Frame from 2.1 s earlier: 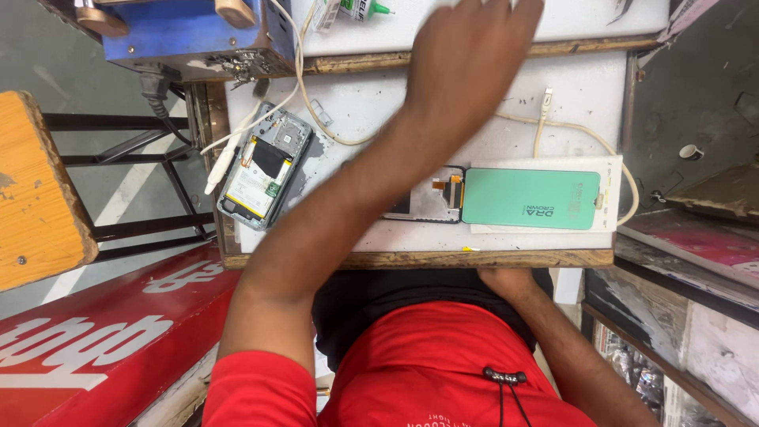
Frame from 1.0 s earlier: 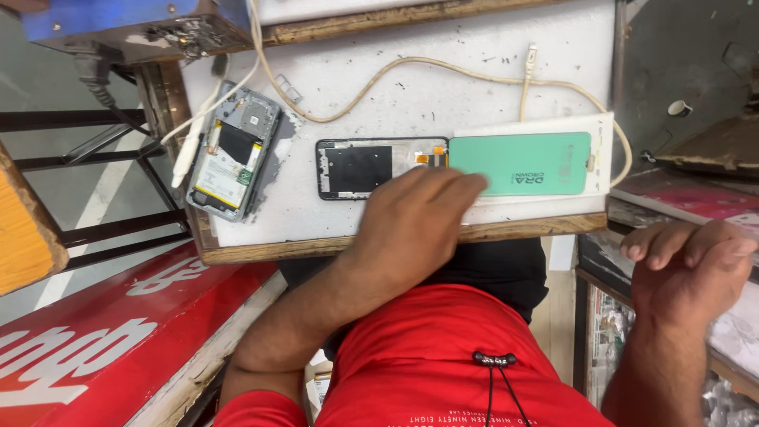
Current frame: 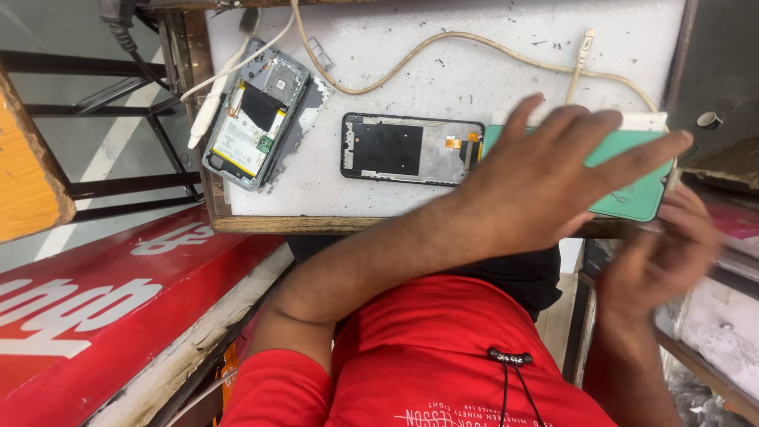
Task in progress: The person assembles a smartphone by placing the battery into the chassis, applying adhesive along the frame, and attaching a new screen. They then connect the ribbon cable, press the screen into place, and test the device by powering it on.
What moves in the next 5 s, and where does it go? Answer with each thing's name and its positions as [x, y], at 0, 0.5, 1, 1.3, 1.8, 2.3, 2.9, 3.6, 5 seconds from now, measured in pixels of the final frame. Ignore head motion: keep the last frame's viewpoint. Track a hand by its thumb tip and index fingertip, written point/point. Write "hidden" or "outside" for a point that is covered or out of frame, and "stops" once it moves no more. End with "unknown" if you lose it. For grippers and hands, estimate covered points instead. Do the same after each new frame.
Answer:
replacement phone screen with green backing: [581, 173] [456, 165] [438, 160] [425, 152] [408, 149] [417, 148] stops
white screen packet with yellow logo: [587, 142] [603, 138] stops
left hand: [601, 200]/[677, 137] [452, 221]/[459, 105] [432, 220]/[409, 111] [409, 211]/[375, 95] [416, 169]/[438, 136] [412, 194]/[431, 144] [410, 195]/[429, 144] [410, 193]/[429, 144] [416, 196]/[429, 145]
right hand: [640, 213]/[660, 204] [556, 188]/[583, 152] [454, 213]/[481, 121] [452, 201]/[475, 111] [442, 198]/[447, 106] [529, 193]/[534, 165] [477, 216]/[481, 189] [464, 220]/[472, 186] [456, 225]/[471, 180]

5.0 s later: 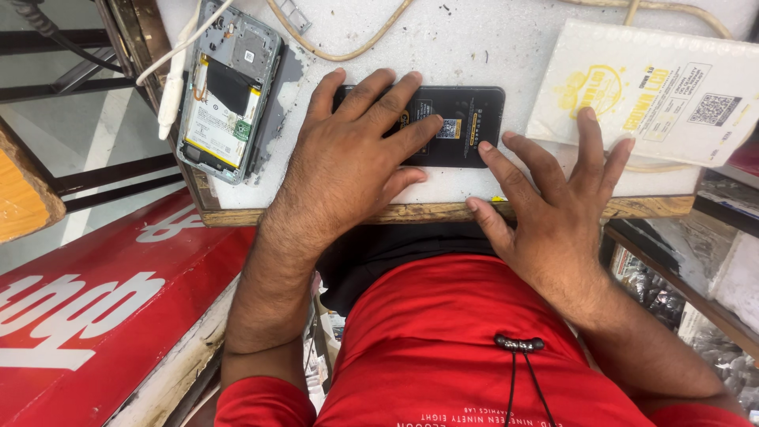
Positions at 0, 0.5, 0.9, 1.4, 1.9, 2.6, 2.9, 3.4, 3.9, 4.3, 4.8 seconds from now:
replacement phone screen with green backing: [420, 126] [419, 128] [488, 149] [506, 197] [519, 196] [565, 172] [549, 172] [526, 213] [496, 193] [431, 162] [471, 230]
black phone chassis: [420, 128] [420, 132] [493, 151] [506, 204] [513, 204] [560, 172] [538, 175] [520, 222] [493, 199] [424, 170] [470, 230]
left hand: [423, 179]/[434, 120] [474, 131]/[473, 83] [481, 161]/[479, 124] [484, 218]/[471, 180] [501, 234]/[499, 184] [390, 221]/[383, 172] [457, 230]/[445, 198] [436, 243]/[430, 221] [365, 252]/[332, 153] [433, 189]/[446, 165] [475, 259]/[481, 221]
right hand: [469, 206]/[484, 155] [475, 202]/[488, 155] [526, 204]/[565, 156] [528, 199]/[540, 174] [554, 197]/[565, 176] [696, 167]/[660, 148] [675, 149]/[639, 139] [622, 202]/[618, 170] [606, 217]/[597, 182] [528, 189]/[509, 182] [514, 213]/[503, 170]

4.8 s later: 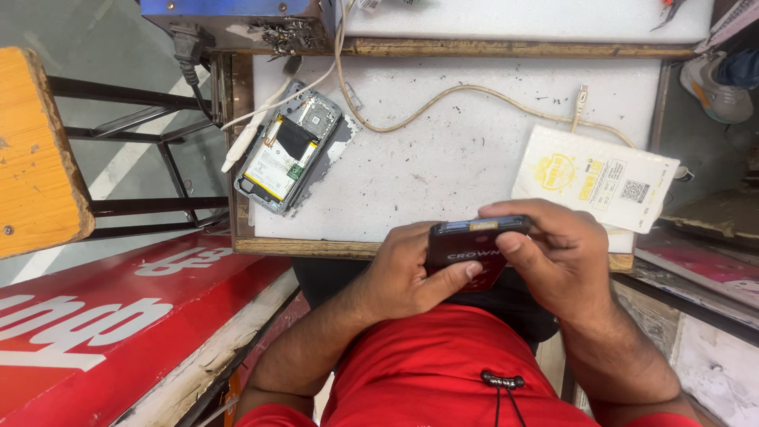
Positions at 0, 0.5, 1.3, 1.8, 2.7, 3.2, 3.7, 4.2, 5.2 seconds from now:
replacement phone screen with green backing: [472, 250] [484, 254] [498, 229] [432, 237] [452, 244] [448, 214] [452, 250] [447, 230] [442, 204]
black phone chassis: [474, 243] [486, 247] [498, 224] [432, 231] [451, 239] [448, 214] [452, 250] [447, 230] [442, 204]
left hand: [476, 270]/[481, 242] [479, 278]/[482, 251] [458, 263]/[448, 243] [441, 241]/[425, 222] [455, 253]/[444, 211] [397, 214]/[398, 191] [434, 230]/[440, 206] [438, 207]/[440, 179] [440, 198]/[437, 169]
right hand: [506, 237]/[496, 208] [515, 241]/[507, 223] [555, 220]/[552, 214] [458, 267]/[463, 225] [470, 244]/[473, 216] [493, 245]/[501, 217] [489, 240]/[424, 238] [492, 219]/[422, 229] [457, 224]/[442, 205]

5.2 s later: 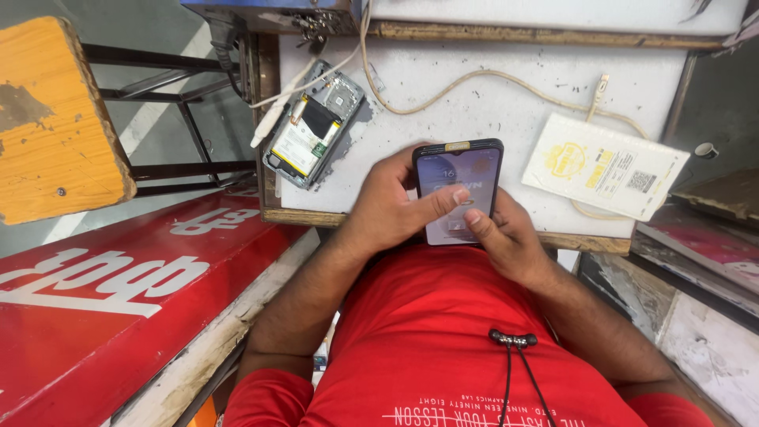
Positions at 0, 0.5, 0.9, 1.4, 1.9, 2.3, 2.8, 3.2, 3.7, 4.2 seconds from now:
replacement phone screen with green backing: [458, 193] [386, 148] [392, 158] [399, 158] [401, 164] [433, 172] [446, 180] [455, 186] [481, 145] [512, 124]
black phone chassis: [458, 193] [386, 148] [392, 158] [399, 158] [401, 164] [433, 172] [446, 180] [456, 185] [481, 145] [512, 124]
clear protective film printed CROWN: hidden hidden hidden hidden hidden hidden hidden [454, 187] [477, 180] [473, 272]
left hand: [458, 191]/[455, 160] [385, 136]/[385, 124] [390, 145]/[390, 130] [397, 148]/[398, 130] [403, 151]/[404, 134] [427, 161]/[428, 147] [445, 154]/[435, 119] [445, 128]/[442, 115] [468, 198]/[471, 185] [456, 336]/[456, 330]
right hand: [471, 213]/[456, 191] [488, 193]/[485, 155] [504, 185]/[508, 137] [532, 196]/[545, 139] [559, 174]/[582, 112] [483, 165]/[435, 150] [494, 173]/[429, 172] [504, 171]/[432, 174] [525, 139]/[462, 131] [560, 127]/[490, 116]

